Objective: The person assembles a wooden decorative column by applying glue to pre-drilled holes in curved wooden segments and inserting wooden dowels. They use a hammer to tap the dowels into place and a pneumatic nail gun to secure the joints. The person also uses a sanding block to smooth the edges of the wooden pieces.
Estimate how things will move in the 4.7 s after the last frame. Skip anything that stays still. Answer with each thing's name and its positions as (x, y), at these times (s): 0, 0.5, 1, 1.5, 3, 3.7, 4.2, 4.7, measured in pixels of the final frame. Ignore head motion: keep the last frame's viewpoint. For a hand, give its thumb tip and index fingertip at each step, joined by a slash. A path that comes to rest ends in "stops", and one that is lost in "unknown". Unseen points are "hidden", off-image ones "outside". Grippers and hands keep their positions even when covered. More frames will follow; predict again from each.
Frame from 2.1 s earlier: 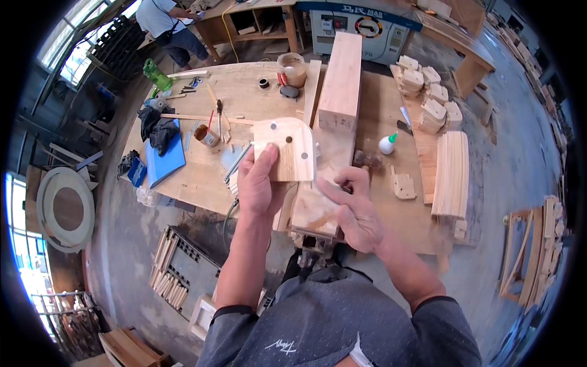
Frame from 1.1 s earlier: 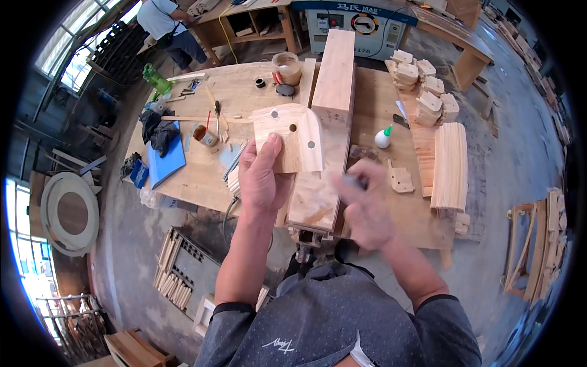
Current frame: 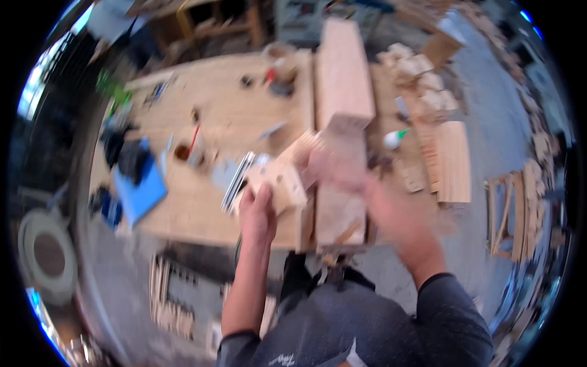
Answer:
rounded wooden plate with three holes: (277, 183) (340, 181) (405, 188) (414, 158) (441, 161) (412, 161) (418, 173) (410, 174)
fluted tapered wooden column: (292, 158) (292, 158) (296, 172) (363, 184) (390, 190) (385, 178) stops
left hand: (267, 184)/(267, 172) (318, 167)/(314, 150) (303, 181)/(287, 137) (351, 218)/(338, 142) (377, 215)/(382, 146) (387, 204)/(372, 141) stops
right hand: (310, 156)/(301, 152) (377, 168)/(348, 164) (431, 180)/(398, 169) (440, 159)/(412, 142) (452, 174)/(442, 141) (424, 167)/(423, 125) (390, 128)/(384, 82) (394, 130)/(395, 80)

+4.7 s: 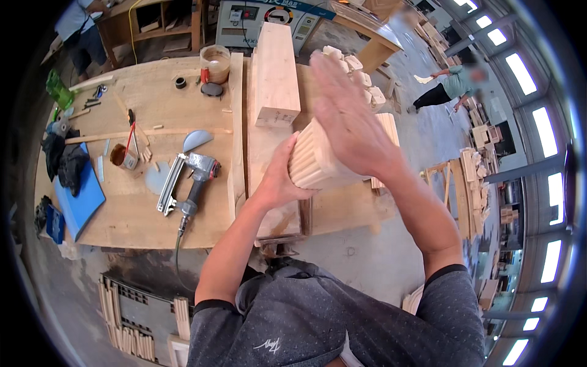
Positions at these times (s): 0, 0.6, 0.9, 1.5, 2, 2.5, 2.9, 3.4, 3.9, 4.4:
rounded wooden plate with three holes: (334, 158) (252, 106) (262, 122) (280, 153) (294, 177) (323, 168) (318, 184) hidden hidden hidden
fluted tapered wooden column: (310, 162) (287, 168) (295, 183) (276, 161) (262, 161) (291, 161) (287, 159) (251, 156) (292, 160) (300, 162)
white glue bottle with green nozzle: (327, 133) (327, 133) (327, 133) (327, 133) (327, 133) (315, 132) (341, 145) (378, 180) (420, 167) (386, 139)
left hand: (316, 191)/(295, 135) (289, 179)/(280, 150) (268, 166)/(294, 163) (261, 189)/(250, 185) (293, 217)/(244, 168) (314, 210)/(237, 137) (298, 189)/(241, 108) (254, 154)/(237, 121) (304, 176)/(276, 118) (315, 176)/(284, 118)
right hand: (310, 108)/(311, 66) (358, 194)/(373, 150) (353, 233)/(347, 190) (311, 186)/(309, 154) (318, 174)/(323, 166) (305, 137)/(315, 136) (325, 159)/(328, 142) (363, 194)/(362, 171) (405, 173)/(404, 145) (377, 142)/(376, 120)

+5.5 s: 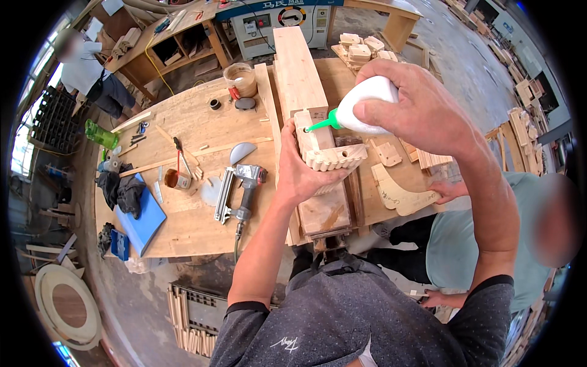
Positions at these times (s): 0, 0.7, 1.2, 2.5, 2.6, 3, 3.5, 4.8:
fluted tapered wooden column: (327, 154) (317, 152) (323, 155) (324, 157) (325, 156) (326, 149) (308, 162) (319, 156)
white glue bottle with green nozzle: (365, 107) (355, 150) (416, 173) (408, 173) (409, 176) (413, 153) (359, 126) (343, 114)
left hand: (346, 171)/(301, 118) (347, 172)/(299, 117) (343, 171)/(302, 119) (345, 173)/(299, 119) (344, 173)/(298, 119) (336, 178)/(294, 126) (320, 209)/(285, 191) (320, 209)/(279, 186)
right hand: (365, 108)/(367, 88) (360, 161)/(356, 127) (413, 186)/(423, 150) (407, 188)/(408, 153) (404, 192)/(409, 163) (406, 168)/(414, 146) (356, 131)/(360, 121) (381, 158)/(389, 144)

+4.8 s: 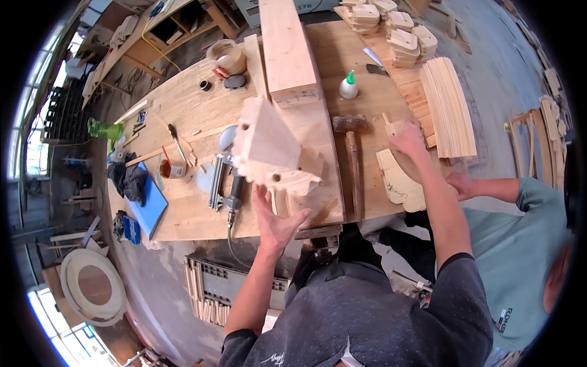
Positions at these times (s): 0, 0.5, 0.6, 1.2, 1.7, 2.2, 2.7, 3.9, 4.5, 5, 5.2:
short wooden dowel: hidden hidden hidden hidden hidden hidden hidden hidden (266, 185) (256, 191) (263, 184)
left hand: (303, 208)/(258, 182) (233, 205)/(223, 200) (213, 200)/(207, 197) (202, 163)/(197, 163) (204, 156)/(198, 155) (200, 161)/(198, 160) (243, 253)/(236, 250) outside (149, 210)/(157, 207) (215, 107)/(242, 95) (241, 93)/(266, 85)
right hand: (390, 138)/(401, 122) (391, 131)/(399, 127) (393, 144)/(399, 144) (374, 251)/(377, 251) (372, 247)/(373, 248) (379, 247)/(381, 247) (257, 247)/(250, 237) (249, 319)/(248, 316) (291, 159)/(298, 149) (279, 179)/(285, 166) (286, 179)/(288, 152)

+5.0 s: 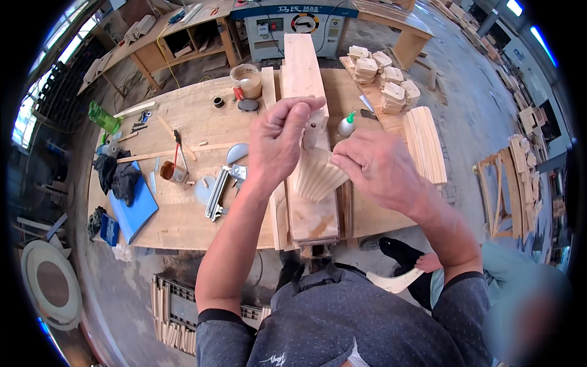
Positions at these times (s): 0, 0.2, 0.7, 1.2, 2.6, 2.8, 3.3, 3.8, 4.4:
fluted tapered wooden column: (316, 168) (316, 168) (316, 168) (316, 168) (321, 169) (324, 167) (319, 170) (324, 164) (311, 156)
rusty hammer with wooden handle: (347, 195) (347, 195) (347, 195) (357, 172) (358, 121) (479, 96) (386, 153) (427, 131) (370, 217)
left hand: (303, 103)/(317, 103) (315, 101)/(326, 102) (315, 114)/(322, 110) (318, 120)/(314, 101) (335, 180)/(318, 117) (335, 180)/(318, 114) (334, 178)/(318, 118) (330, 180)/(314, 116) (322, 191)/(288, 131)
right hand: (338, 161)/(340, 155) (344, 161)/(345, 145) (350, 188)/(355, 183) (357, 190)/(358, 189) (404, 167)/(395, 120) (454, 182)/(468, 130) (429, 206)/(422, 161) (431, 193)/(436, 155) (369, 183)/(382, 167)

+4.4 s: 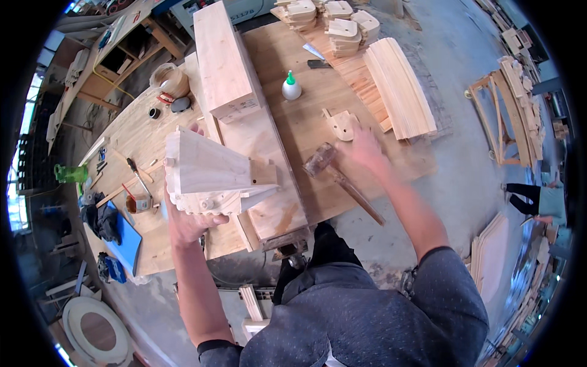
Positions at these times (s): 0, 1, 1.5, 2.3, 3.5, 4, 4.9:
rounded wooden plate with three holes: (263, 174) (267, 177) (267, 177) hidden (205, 208) (209, 204) (207, 202)
fluted tapered wooden column: (209, 179) (219, 182) (219, 182) (219, 182) (234, 174) (240, 170) (242, 171)
rounded wooden plate with protruding peg: (344, 125) (343, 161) (328, 185) (350, 229) (330, 66) (327, 50) (324, 44)
left hand: (231, 222)/(189, 146) (340, 195)/(334, 178) (309, 204)/(312, 186) (320, 278)/(331, 263) (260, 186)/(185, 111) (262, 182)/(187, 112) (259, 187)/(186, 112)
right hand: (339, 147)/(352, 123) (339, 154)/(343, 148) (350, 177)/(340, 176) (347, 226)/(326, 239) (205, 223)/(213, 93) (198, 212)/(196, 112) (228, 211)/(171, 137)

